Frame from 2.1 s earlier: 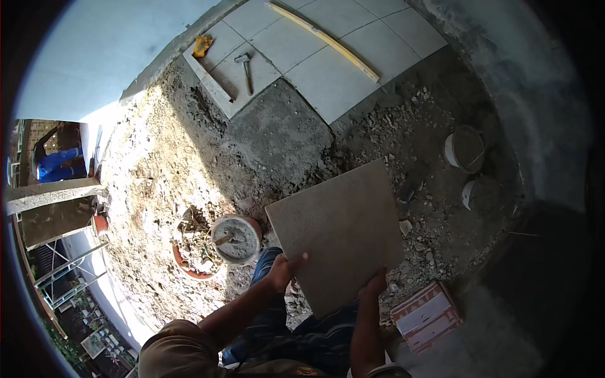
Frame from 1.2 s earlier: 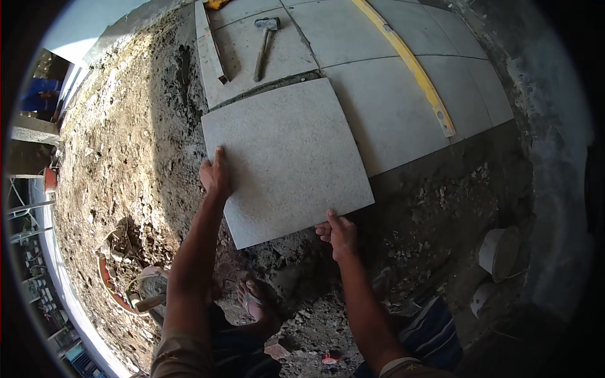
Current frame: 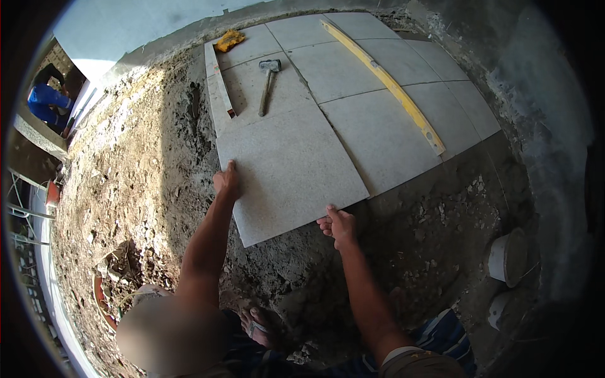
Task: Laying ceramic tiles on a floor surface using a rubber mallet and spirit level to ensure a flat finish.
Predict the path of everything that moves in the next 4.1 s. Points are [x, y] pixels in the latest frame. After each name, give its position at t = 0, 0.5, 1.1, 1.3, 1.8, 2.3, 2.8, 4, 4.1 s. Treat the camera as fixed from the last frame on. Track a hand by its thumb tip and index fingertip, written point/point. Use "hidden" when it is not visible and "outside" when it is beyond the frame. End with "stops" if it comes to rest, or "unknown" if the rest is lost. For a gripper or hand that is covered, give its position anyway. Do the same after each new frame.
rubber mallet with wooden handle: [268, 80] [268, 80] [268, 80] [268, 80] [268, 80] [268, 80] [268, 80] [335, 143] [344, 149]
left hand: [233, 160]/[226, 174] [237, 162]/[229, 174] [243, 170]/[231, 172] [240, 171]/[229, 172] [243, 173]/[232, 172] [242, 174]/[232, 173] [251, 160]/[235, 147] [317, 215]/[327, 199] [323, 230]/[335, 215]
right hand: [329, 205]/[323, 216] [332, 202]/[328, 211] [336, 206]/[332, 213] [332, 206]/[330, 214] [338, 207]/[334, 215] [343, 204]/[340, 215] [347, 200]/[345, 211] [329, 199]/[328, 200] [327, 195]/[327, 195]

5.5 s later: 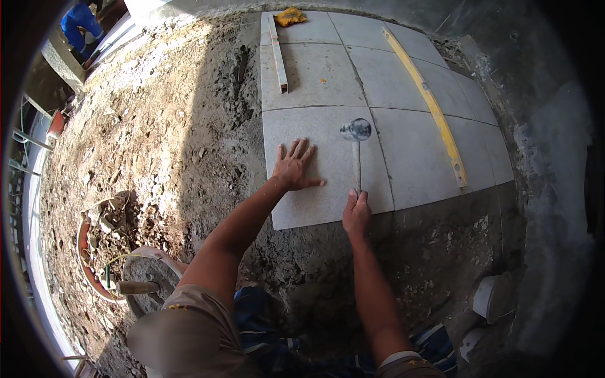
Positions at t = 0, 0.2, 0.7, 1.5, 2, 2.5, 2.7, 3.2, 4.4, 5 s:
rubber mallet with wooden handle: [356, 149] [357, 144] [342, 147] [349, 140] [352, 128] [331, 147] [338, 129] [331, 137] [339, 163] [333, 169]
right hand: [355, 190]/[359, 194] [352, 190]/[355, 194] [344, 188]/[350, 195] [347, 181]/[353, 189] [346, 175]/[351, 180] [338, 186]/[347, 191] [337, 183]/[343, 182] [330, 183]/[337, 186] [340, 207]/[344, 212] [338, 210]/[343, 216]

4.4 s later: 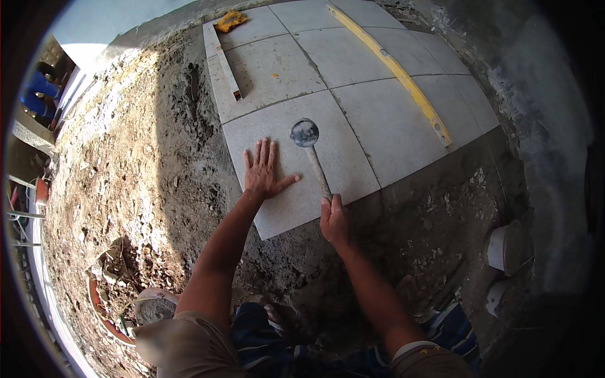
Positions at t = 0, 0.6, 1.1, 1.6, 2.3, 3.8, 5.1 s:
rubber mallet with wooden handle: [312, 154] [311, 162] [352, 156] [335, 180] [337, 146] [302, 157] [315, 151]
right hand: [323, 200]/[329, 203] [322, 203]/[330, 207] [352, 213]/[350, 215] [345, 222]/[350, 227] [343, 198]/[348, 203] [320, 195]/[329, 198] [324, 207]/[329, 210]

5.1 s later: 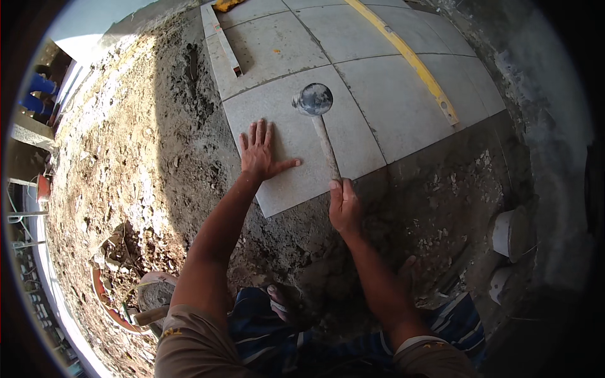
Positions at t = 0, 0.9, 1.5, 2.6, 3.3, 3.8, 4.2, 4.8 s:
rubber mallet with wooden handle: [320, 126] [338, 69] [311, 107] [328, 141] [325, 145] [324, 149] [324, 149] [328, 135]
silver spirit level with green vial: [224, 40] [224, 40] [224, 40] [238, 82] [246, 106] [253, 108] stops
left hand: [300, 165]/[270, 122] [296, 148]/[263, 111] [297, 148]/[264, 111] [269, 143]/[265, 135] [277, 150]/[255, 133] [279, 139]/[260, 139] [257, 128]/[244, 113] [271, 169]/[247, 118]
right hand: [331, 183]/[336, 187] [325, 135]/[327, 140] [324, 154]/[332, 158] [347, 191]/[345, 200] [344, 192]/[346, 204] [339, 191]/[344, 199] [339, 192]/[344, 199] [350, 170]/[354, 163]

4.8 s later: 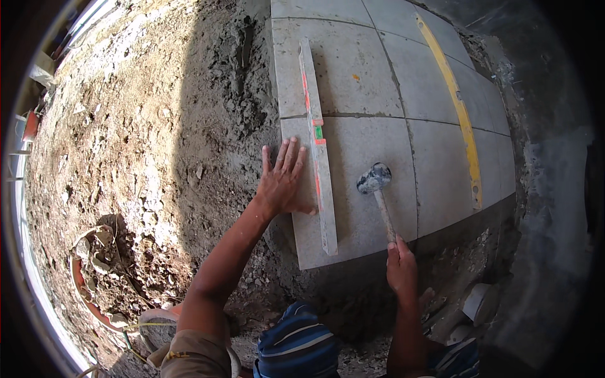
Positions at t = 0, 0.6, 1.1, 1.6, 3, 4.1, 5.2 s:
rubber mallet with wooden handle: [380, 198] [371, 205] [381, 229] [383, 224] [393, 193] [416, 166] [395, 191]
right hand: [393, 245]/[394, 233] [375, 245]/[373, 245] [379, 262]/[377, 265] [378, 268]/[375, 270] [387, 233]/[389, 237] [402, 205]/[400, 208] [388, 231]/[389, 237]

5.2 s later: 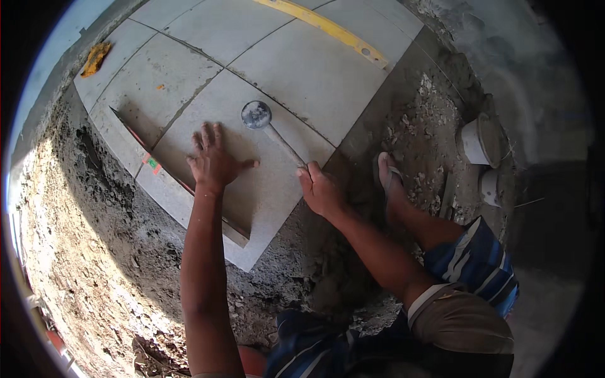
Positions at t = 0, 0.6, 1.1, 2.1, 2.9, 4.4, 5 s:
rubber mallet with wooden handle: [270, 132] [313, 162] [310, 168] [295, 151] [333, 163] [233, 157] [227, 132]
right hand: [298, 172]/[308, 174] [325, 197]/[331, 199] [327, 205]/[335, 207] [322, 185]/[331, 186] [345, 203]/[347, 205] [271, 182]/[283, 179] [265, 162]/[277, 156]

